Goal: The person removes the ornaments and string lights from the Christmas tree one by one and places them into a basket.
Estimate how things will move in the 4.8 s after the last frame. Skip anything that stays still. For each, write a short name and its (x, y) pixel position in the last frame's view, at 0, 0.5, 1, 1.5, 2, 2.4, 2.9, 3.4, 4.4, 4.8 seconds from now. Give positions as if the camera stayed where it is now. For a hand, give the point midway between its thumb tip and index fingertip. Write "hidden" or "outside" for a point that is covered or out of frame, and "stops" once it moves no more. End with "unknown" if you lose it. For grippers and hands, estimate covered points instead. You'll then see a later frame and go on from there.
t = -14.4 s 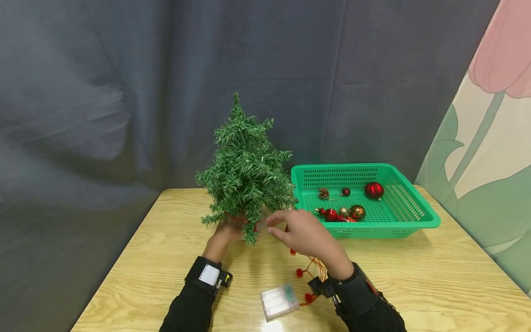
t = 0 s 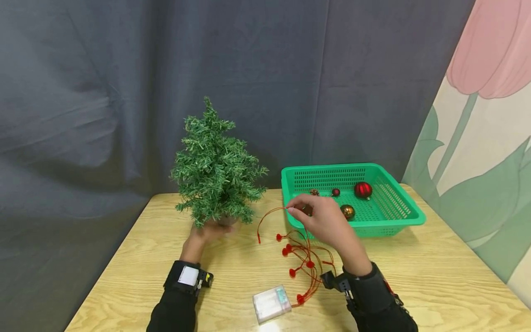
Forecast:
red string lights with battery box: (299, 264) (295, 271) (295, 276) (292, 284) (291, 285) (291, 284) (289, 297) (286, 289) (288, 281) (286, 256)
right hand: (293, 213) (294, 241) (309, 253) (297, 265) (299, 266) (297, 280) (296, 292) (297, 282) (301, 280) (296, 251)

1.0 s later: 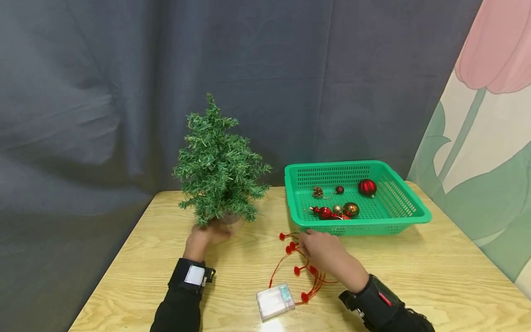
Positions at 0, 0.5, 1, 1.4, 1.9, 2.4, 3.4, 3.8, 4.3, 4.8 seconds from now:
red string lights with battery box: (299, 274) (296, 283) (295, 283) (294, 283) (292, 295) (290, 288) (292, 280) (289, 254) (288, 244) (281, 245)
left hand: (235, 227) (233, 222) (227, 223) (270, 251) (295, 278) (294, 284) (304, 280) (305, 250) (303, 236) (303, 235)
right hand: (313, 252) (301, 263) (303, 265) (300, 279) (300, 291) (301, 280) (305, 278) (300, 250) (291, 238) (289, 238)

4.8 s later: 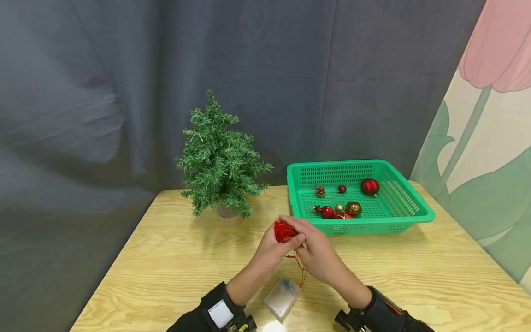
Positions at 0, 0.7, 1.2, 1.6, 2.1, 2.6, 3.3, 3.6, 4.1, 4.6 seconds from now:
red string lights with battery box: (286, 236) (280, 240) (278, 240) (278, 239) (285, 234) (288, 239) (275, 229) (271, 228) (276, 232) (282, 228)
left hand: (306, 225) (296, 226) (296, 232) (292, 228) (300, 234) (296, 237) (290, 227) (290, 222) (297, 224) (302, 221)
right hand: (293, 229) (302, 229) (297, 293) (294, 252) (294, 229) (296, 229) (290, 229) (281, 237) (276, 242) (284, 231)

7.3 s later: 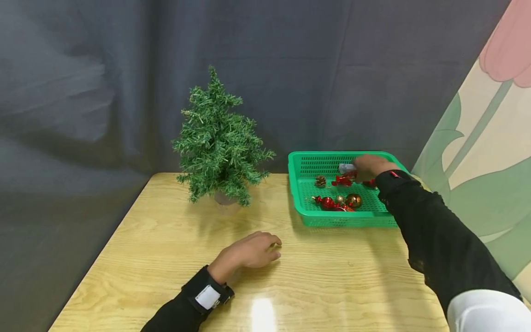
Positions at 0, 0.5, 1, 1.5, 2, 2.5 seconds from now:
red string lights with battery box: (346, 176) (338, 195) stops
left hand: (287, 250) (288, 251) (287, 252) (276, 233) (234, 209) (242, 209)
right hand: (362, 180) (354, 189) (339, 183) (322, 210) (316, 213) (305, 220)

